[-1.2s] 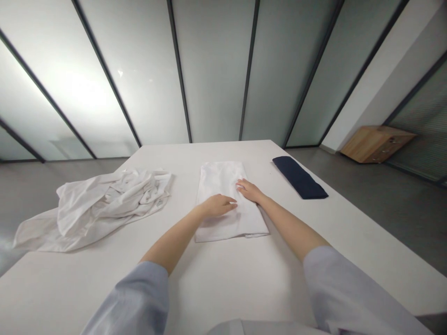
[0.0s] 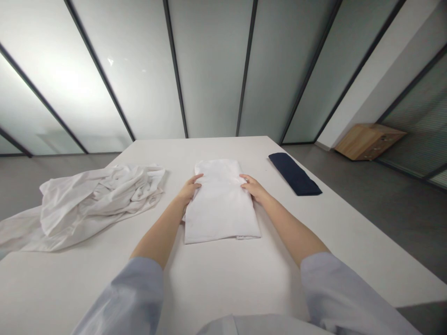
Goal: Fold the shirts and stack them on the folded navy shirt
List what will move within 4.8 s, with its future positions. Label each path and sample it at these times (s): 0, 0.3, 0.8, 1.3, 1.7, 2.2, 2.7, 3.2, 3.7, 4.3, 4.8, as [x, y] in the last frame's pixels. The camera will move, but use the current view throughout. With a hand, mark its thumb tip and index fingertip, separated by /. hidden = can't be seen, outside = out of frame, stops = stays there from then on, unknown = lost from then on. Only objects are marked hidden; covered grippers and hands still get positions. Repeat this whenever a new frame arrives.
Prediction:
white shirt: [221, 199] [220, 201] [219, 200] [220, 195] [222, 189] [223, 157] [221, 181] [220, 183] [221, 183] [221, 188] [222, 191]
left hand: [202, 186]/[202, 175] [203, 189]/[204, 179] [201, 191]/[203, 180] [198, 186]/[200, 183] [194, 170]/[196, 168] [197, 147]/[198, 142] [197, 199]/[203, 189] [199, 195]/[201, 189] [194, 195]/[201, 189] [197, 184]/[196, 188] [197, 193]/[205, 186]
right hand: [242, 187]/[239, 176] [240, 189]/[235, 181] [242, 191]/[236, 180] [242, 184]/[239, 180] [249, 166]/[249, 165] [251, 149]/[250, 145] [247, 198]/[240, 190] [242, 200]/[238, 189] [244, 197]/[239, 191] [245, 187]/[243, 185] [244, 189]/[239, 184]

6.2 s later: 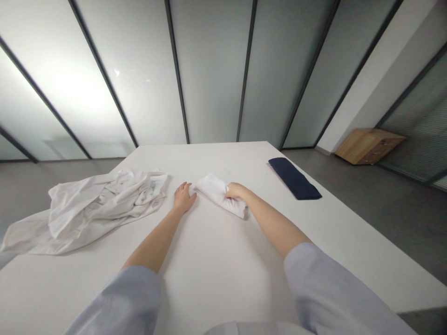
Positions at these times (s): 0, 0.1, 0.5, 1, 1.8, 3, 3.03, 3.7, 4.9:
white shirt: [220, 195] [223, 195] [237, 192] [254, 188] [292, 163] [294, 172] stops
white button-up shirt: [101, 197] [101, 197] [101, 197] [101, 197] [101, 197] [101, 197] [101, 197] [101, 197] [120, 165]
left hand: [194, 194]/[191, 184] [194, 194]/[191, 185] [194, 194]/[191, 186] [194, 194]/[192, 186] [194, 195]/[192, 188] [196, 196]/[196, 191] [196, 196]/[196, 191] [195, 195]/[194, 188] [119, 135]/[123, 135]
right hand: [225, 199]/[227, 195] [229, 198]/[230, 192] [245, 194]/[244, 189] [260, 185]/[261, 185] [297, 163]/[309, 161] [242, 194]/[242, 190] stops

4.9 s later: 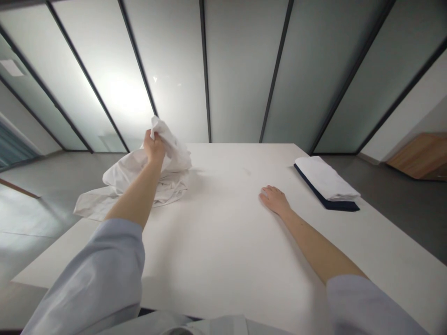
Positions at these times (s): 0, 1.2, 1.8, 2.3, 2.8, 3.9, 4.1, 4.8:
white button-up shirt: [155, 156] [233, 195] [234, 193] [231, 192] [232, 192] [235, 190] [240, 201] [240, 208]
left hand: [156, 131]/[159, 132] [242, 190]/[240, 185] [226, 190]/[228, 188] [199, 175]/[201, 174] unknown
right hand: [261, 195]/[261, 191] [264, 194]/[263, 189] [256, 199]/[255, 193] [265, 195]/[261, 190] [264, 192]/[263, 188] [244, 204]/[244, 204] [260, 191]/[260, 191] [253, 190]/[249, 190]

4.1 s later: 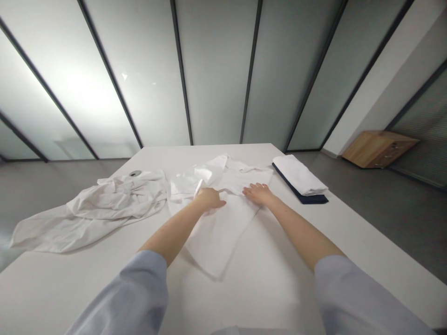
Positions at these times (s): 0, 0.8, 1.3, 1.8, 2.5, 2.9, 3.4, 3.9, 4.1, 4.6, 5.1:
white button-up shirt: [225, 205] [226, 211] [225, 212] [222, 210] [224, 210] [225, 213] [227, 223] [227, 224] [227, 224] [227, 235] [226, 229]
left hand: [226, 204]/[217, 202] [215, 199]/[214, 196] [207, 197]/[210, 197] unknown
right hand: [244, 192]/[244, 192] [237, 192]/[233, 192] [229, 197]/[224, 198] [286, 165]/[295, 157] [235, 197]/[238, 189] [236, 197]/[238, 188] [239, 200]/[241, 195] [238, 194]/[240, 187] [238, 194]/[240, 187] [235, 185]/[236, 181] [230, 167]/[229, 163]

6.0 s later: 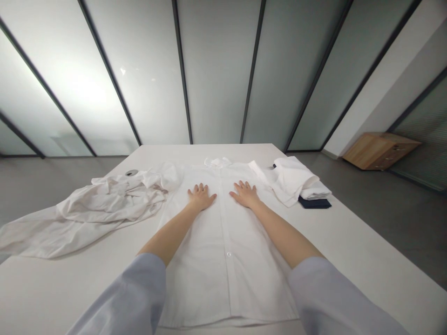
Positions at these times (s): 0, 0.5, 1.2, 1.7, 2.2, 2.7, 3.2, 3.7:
left hand: [215, 194]/[207, 185] [212, 193]/[205, 185] [209, 196]/[206, 190] [210, 196]/[207, 190] [215, 199]/[210, 201] [197, 200]/[199, 192] [188, 215]/[192, 213] [193, 203]/[193, 198]
right hand: [230, 193]/[234, 185] [236, 196]/[238, 190] [261, 188]/[261, 182] [272, 170]/[267, 167] [237, 195]/[234, 194] [261, 184]/[256, 183] [259, 184]/[256, 186] [257, 186]/[254, 185]

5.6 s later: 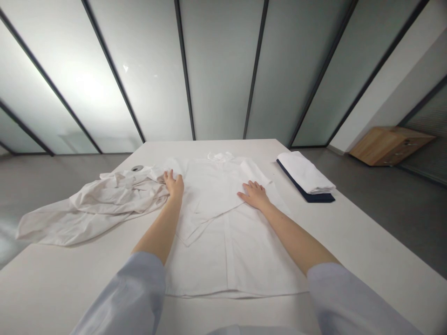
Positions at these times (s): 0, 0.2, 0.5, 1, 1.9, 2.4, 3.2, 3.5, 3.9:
left hand: [178, 176]/[173, 170] [185, 178]/[184, 174] [191, 178]/[189, 168] [203, 185]/[201, 176] [216, 192]/[218, 191] [216, 192]/[218, 190] [210, 191]/[218, 182] [204, 188]/[208, 183] [193, 187]/[199, 181]
right hand: [239, 194]/[242, 186] [239, 193]/[242, 186] [239, 193]/[243, 187] [239, 194]/[243, 187] [239, 187]/[240, 185] [219, 174]/[220, 175] [269, 175]/[270, 170] [276, 177]/[271, 172] [271, 199]/[264, 192]

